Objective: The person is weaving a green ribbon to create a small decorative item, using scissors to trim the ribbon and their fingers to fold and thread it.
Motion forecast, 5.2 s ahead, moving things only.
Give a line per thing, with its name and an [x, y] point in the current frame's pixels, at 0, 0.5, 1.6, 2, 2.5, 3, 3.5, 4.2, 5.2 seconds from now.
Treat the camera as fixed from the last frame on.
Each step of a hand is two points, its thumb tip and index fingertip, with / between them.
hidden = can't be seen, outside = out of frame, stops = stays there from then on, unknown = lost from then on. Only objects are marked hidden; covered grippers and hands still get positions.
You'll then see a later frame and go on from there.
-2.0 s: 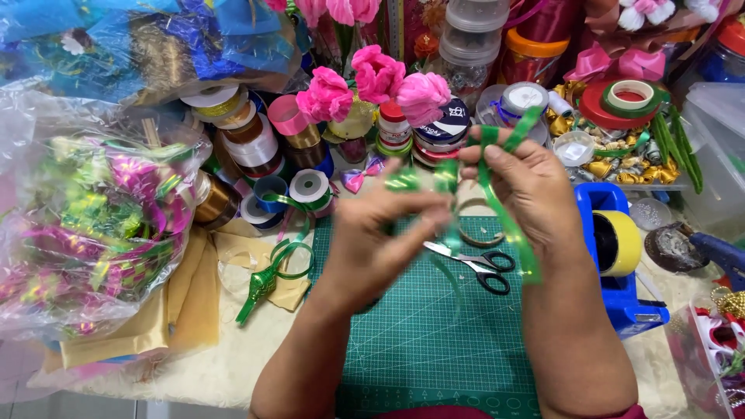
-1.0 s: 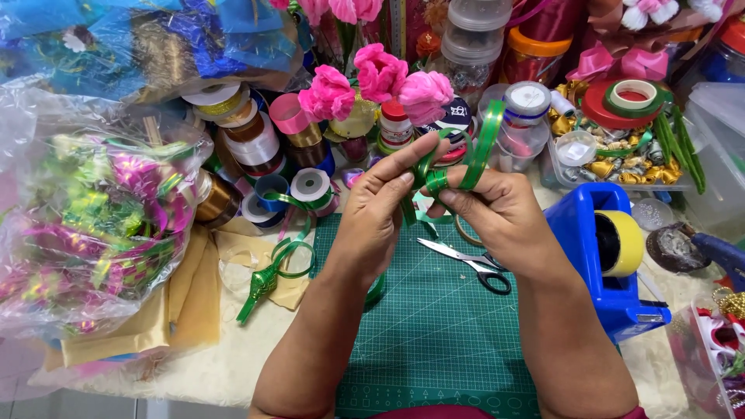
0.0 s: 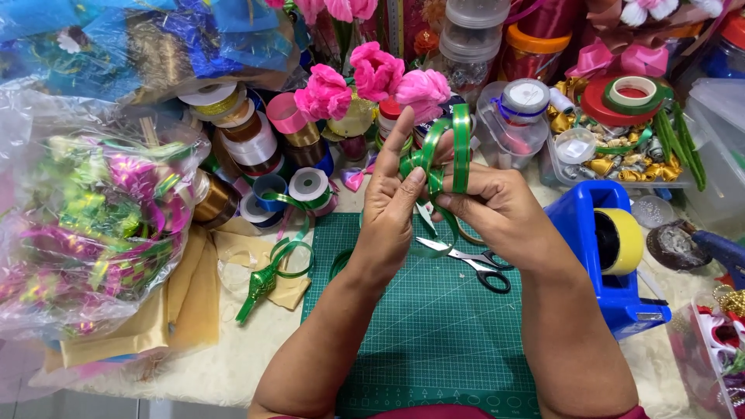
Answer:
green ribbon weaving with gold edges: [433, 166] [437, 166] [438, 155] [438, 154] [436, 154] [435, 150] [437, 150] [438, 151] [443, 152]
left hand: [424, 172]/[407, 112] [429, 173]/[388, 105] [417, 172]/[375, 112] [423, 170]/[377, 107] [424, 170]/[381, 103] [427, 171]/[379, 108] [431, 169]/[391, 107] [434, 178]/[399, 111] [424, 164]/[432, 165]
right hand: [440, 197]/[422, 194] [440, 193]/[423, 186] [454, 170]/[444, 164] [453, 170]/[444, 161] [449, 172]/[439, 168] [456, 167]/[451, 158] [448, 170]/[447, 162] [440, 172]/[445, 161] [450, 170]/[457, 163]

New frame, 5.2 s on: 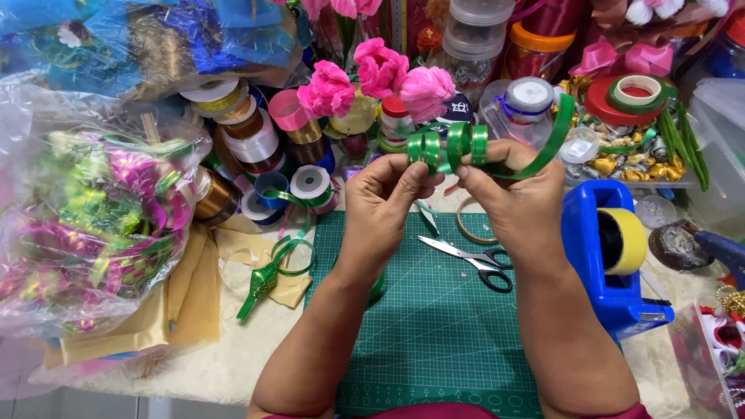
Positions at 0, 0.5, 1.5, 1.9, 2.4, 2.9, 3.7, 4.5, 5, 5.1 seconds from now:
green ribbon weaving with gold edges: [447, 150] [448, 153] [452, 157] [446, 157] [449, 159] [444, 158] [451, 169] [434, 204] [422, 210] [422, 210]
left hand: [427, 163]/[435, 164] [434, 174]/[436, 174] [437, 171]/[434, 170] [426, 166]/[429, 161] [438, 172]/[434, 166] [443, 173]/[433, 172] [453, 190]/[443, 186] [425, 217]/[425, 204] [413, 229]/[405, 217] [414, 229]/[410, 219]
right hand: [453, 168]/[460, 162] [448, 172]/[448, 164] [451, 170]/[465, 161] [454, 171]/[468, 162] [451, 170]/[460, 159] [439, 175]/[454, 161] [450, 186]/[465, 171] [432, 218]/[441, 212] [422, 227]/[429, 219] [421, 226]/[429, 219]

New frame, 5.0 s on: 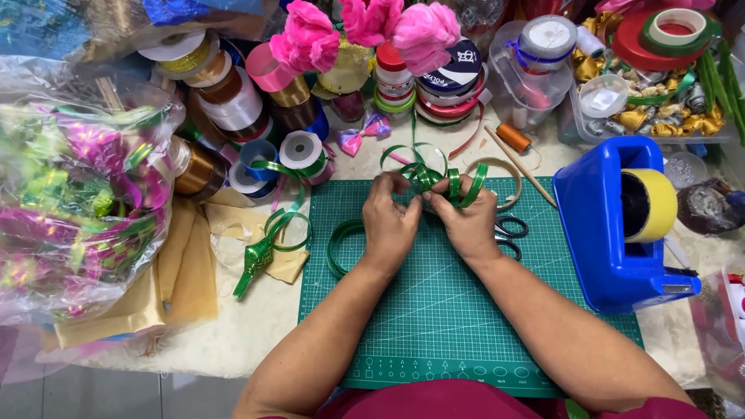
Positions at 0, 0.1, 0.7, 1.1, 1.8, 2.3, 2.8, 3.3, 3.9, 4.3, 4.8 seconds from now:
left hand: [415, 197]/[405, 185] [415, 198]/[411, 187] [417, 191]/[419, 190] [422, 190]/[418, 191] [428, 192]/[425, 193] [425, 193]/[422, 193] [426, 191]/[426, 191] [417, 188]/[415, 186] [421, 190]/[422, 190] [425, 196]/[424, 196] [416, 190]/[417, 188]
right hand: [424, 195]/[432, 187] [423, 195]/[431, 187] [420, 203]/[429, 185] [435, 193]/[431, 186] [431, 192]/[432, 181] [449, 184]/[442, 183] [443, 185]/[438, 185] [433, 191]/[432, 188] [429, 191]/[424, 188] [424, 197]/[425, 189] [431, 192]/[429, 195]

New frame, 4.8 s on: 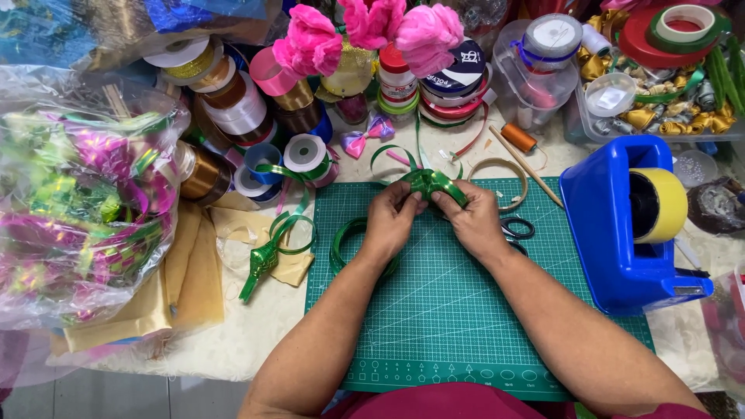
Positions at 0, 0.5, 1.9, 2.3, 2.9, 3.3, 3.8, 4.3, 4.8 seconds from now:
right hand: [435, 194]/[434, 197] [431, 198]/[430, 190] [445, 201]/[449, 192] [442, 196]/[447, 190] [441, 195]/[446, 187] [444, 197]/[443, 191] [433, 199]/[444, 190] [433, 196]/[450, 190] [436, 197]/[455, 190]

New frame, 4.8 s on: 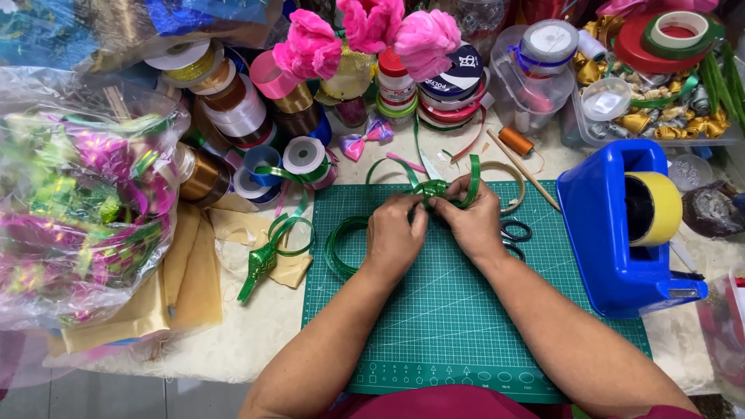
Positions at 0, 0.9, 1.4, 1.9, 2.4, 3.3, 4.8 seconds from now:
left hand: [419, 204]/[423, 201] [428, 195]/[427, 198] [423, 191]/[419, 194] [423, 190]/[420, 193] [424, 190]/[420, 193] [415, 190]/[418, 190] [421, 192]/[421, 191]
right hand: [435, 199]/[454, 192] [427, 206]/[444, 196] [454, 200]/[445, 194] [434, 197]/[434, 202] [435, 197]/[434, 194] [434, 191]/[436, 183] [427, 198]/[432, 192]

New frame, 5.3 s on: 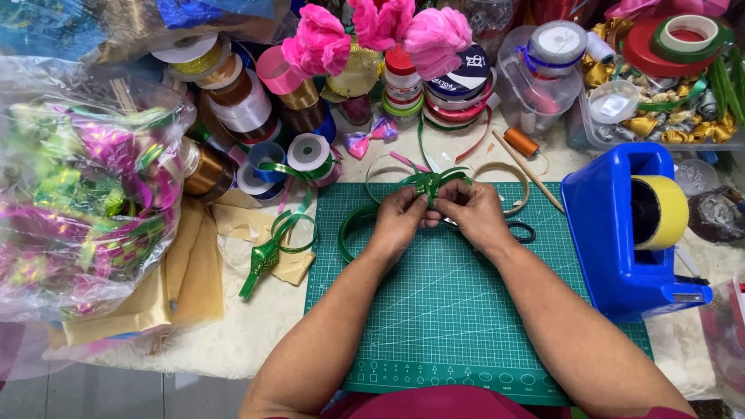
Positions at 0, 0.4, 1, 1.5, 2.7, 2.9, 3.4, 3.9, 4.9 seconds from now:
green ribbon weaving with gold edges: [426, 184] [425, 184] [427, 184] [428, 185] [430, 185] [430, 186] [432, 186] [431, 182] [442, 175]
right hand: [432, 202]/[436, 198] [434, 198]/[439, 195] [431, 204]/[443, 187] [433, 205]/[444, 184] [436, 204]/[446, 184] [435, 205]/[445, 184] [438, 201]/[450, 181] [429, 200]/[445, 178] [438, 198]/[461, 167]

